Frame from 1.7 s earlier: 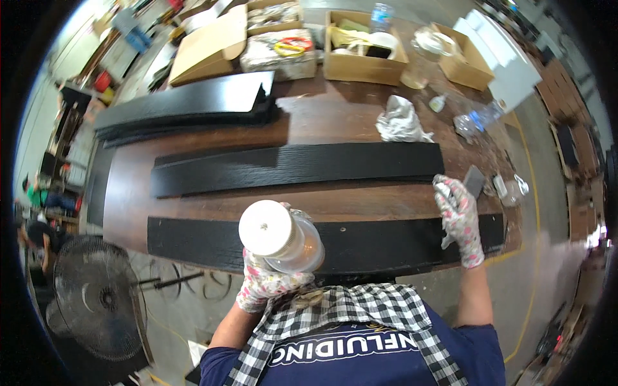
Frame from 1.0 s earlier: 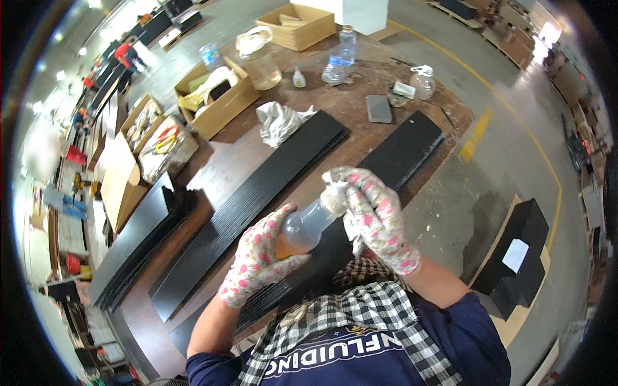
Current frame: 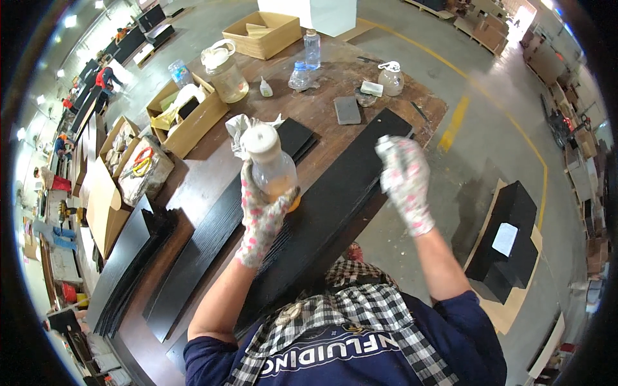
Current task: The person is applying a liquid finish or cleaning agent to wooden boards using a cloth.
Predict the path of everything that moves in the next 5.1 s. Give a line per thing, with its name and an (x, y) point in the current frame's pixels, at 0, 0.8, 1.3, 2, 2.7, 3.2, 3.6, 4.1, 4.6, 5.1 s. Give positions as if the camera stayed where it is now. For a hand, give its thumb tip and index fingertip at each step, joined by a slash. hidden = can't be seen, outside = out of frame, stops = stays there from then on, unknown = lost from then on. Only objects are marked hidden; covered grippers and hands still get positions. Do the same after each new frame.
clear plastic bottle of amber liquid with white cap: (272, 169) (297, 175) (288, 181) (283, 180) (278, 181) (285, 176) (339, 164) (320, 185) (369, 141) (334, 142)
small white wiping cloth: (386, 154) (414, 145) (396, 164) (389, 129) (391, 112) (418, 131) (429, 162) (380, 221) (413, 133) (412, 141)
left hand: (294, 190)/(254, 156) (317, 192)/(285, 164) (311, 195)/(278, 171) (307, 194)/(275, 173) (301, 194)/(270, 171) (308, 192)/(281, 169) (333, 188)/(325, 139) (338, 201)/(367, 167) (372, 165)/(356, 114) (356, 170)/(330, 136)
right hand: (388, 151)/(385, 147) (409, 140)/(414, 143) (394, 162)/(396, 162) (387, 135)/(389, 137) (386, 116)/(387, 113) (415, 133)/(417, 129) (434, 144)/(430, 134) (399, 194)/(390, 187) (415, 133)/(416, 116) (409, 140)/(409, 142)

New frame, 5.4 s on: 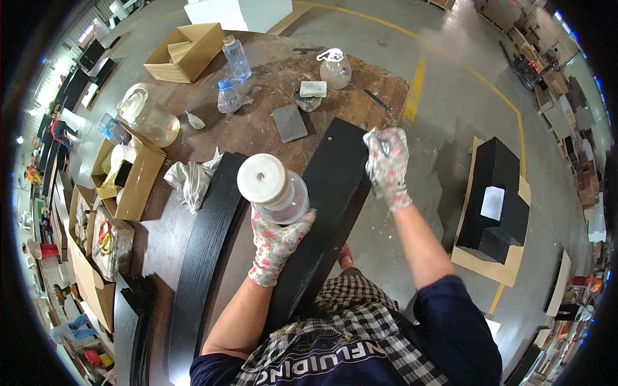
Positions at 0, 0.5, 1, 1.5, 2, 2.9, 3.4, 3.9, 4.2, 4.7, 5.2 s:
clear plastic bottle of amber liquid with white cap: (277, 193) (275, 203) (274, 202) (272, 203) (279, 195) (267, 196) (280, 193) (308, 190) (304, 193) (294, 179) (298, 170)
small white wiping cloth: (375, 147) (364, 170) (377, 146) (368, 154) (379, 141) (384, 137) (359, 165) (385, 141) (371, 154) (359, 170) (358, 281)
left hand: (311, 214)/(280, 186) (312, 219)/(289, 193) (309, 222)/(285, 195) (309, 223)/(284, 196) (315, 220)/(295, 196) (305, 220)/(281, 193) (312, 221)/(283, 188) (326, 221)/(297, 187) (324, 221)/(291, 187) (316, 215)/(286, 181) (321, 211)/(286, 174)
right hand: (371, 144)/(374, 145) (363, 157)/(370, 158) (371, 139)/(373, 146) (364, 145)/(372, 149) (370, 136)/(378, 140) (380, 138)/(384, 138) (356, 164)/(357, 160) (376, 140)/(378, 141) (367, 152)/(370, 150) (351, 179)/(351, 172) (362, 270)/(363, 259)

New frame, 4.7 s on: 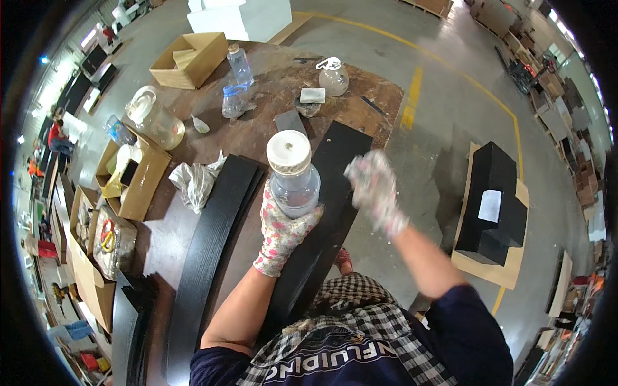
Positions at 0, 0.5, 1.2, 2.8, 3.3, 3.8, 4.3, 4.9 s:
clear plastic bottle of amber liquid with white cap: (293, 179) (297, 168) (313, 246) (269, 222) (270, 240) (275, 241) (271, 224) (261, 226)
small white wiping cloth: (354, 171) (355, 274) (361, 263) (388, 152) (355, 134) (378, 143) (405, 154) (355, 205)
left hand: (314, 212)/(286, 181) (318, 206)/(286, 172) (281, 267)/(288, 226) (309, 239)/(274, 206) (307, 242)/(266, 210) (309, 244)/(268, 209) (311, 238)/(273, 205) (305, 237)/(272, 209)
right hand: (347, 180)/(347, 173) (359, 262)/(360, 252) (372, 229)/(368, 221) (374, 127)/(374, 129) (343, 132)/(348, 131) (352, 137)/(357, 135) (388, 141)/(392, 140) (353, 174)/(350, 168)

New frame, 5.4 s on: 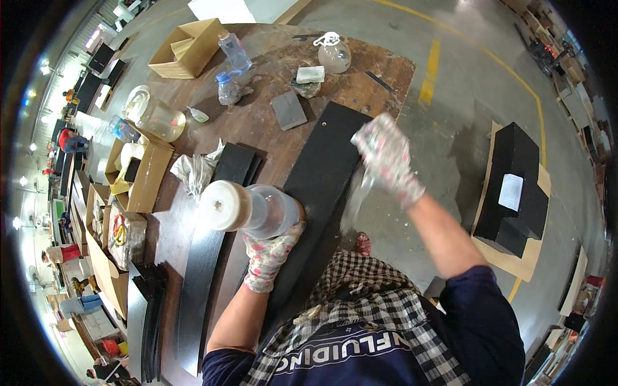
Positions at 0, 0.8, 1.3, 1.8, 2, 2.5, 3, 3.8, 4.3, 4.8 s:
clear plastic bottle of amber liquid with white cap: (256, 210) (247, 209) (264, 166) (254, 178) (255, 175) (250, 174) (239, 183) (237, 228) (235, 239) (244, 232)
small white wiping cloth: (363, 164) (391, 135) (363, 128) (388, 147) (369, 123) (398, 134) (370, 132) (349, 176) (343, 172) (367, 98)
left hand: (299, 229)/(268, 200) (289, 215)/(242, 190) (317, 161)/(244, 160) (295, 171)/(237, 173) (298, 167)/(234, 174) (296, 166)/(237, 165) (267, 204)/(254, 184) (275, 253)/(243, 227) (272, 259)/(243, 234) (279, 256)/(249, 223)
right hand: (354, 150)/(359, 151) (387, 108)/(386, 107) (362, 131)/(364, 129) (389, 151)/(386, 145) (371, 125)/(371, 121) (398, 144)/(395, 142) (365, 129)/(367, 123) (338, 178)/(352, 178) (341, 176)/(345, 175) (361, 93)/(353, 84)

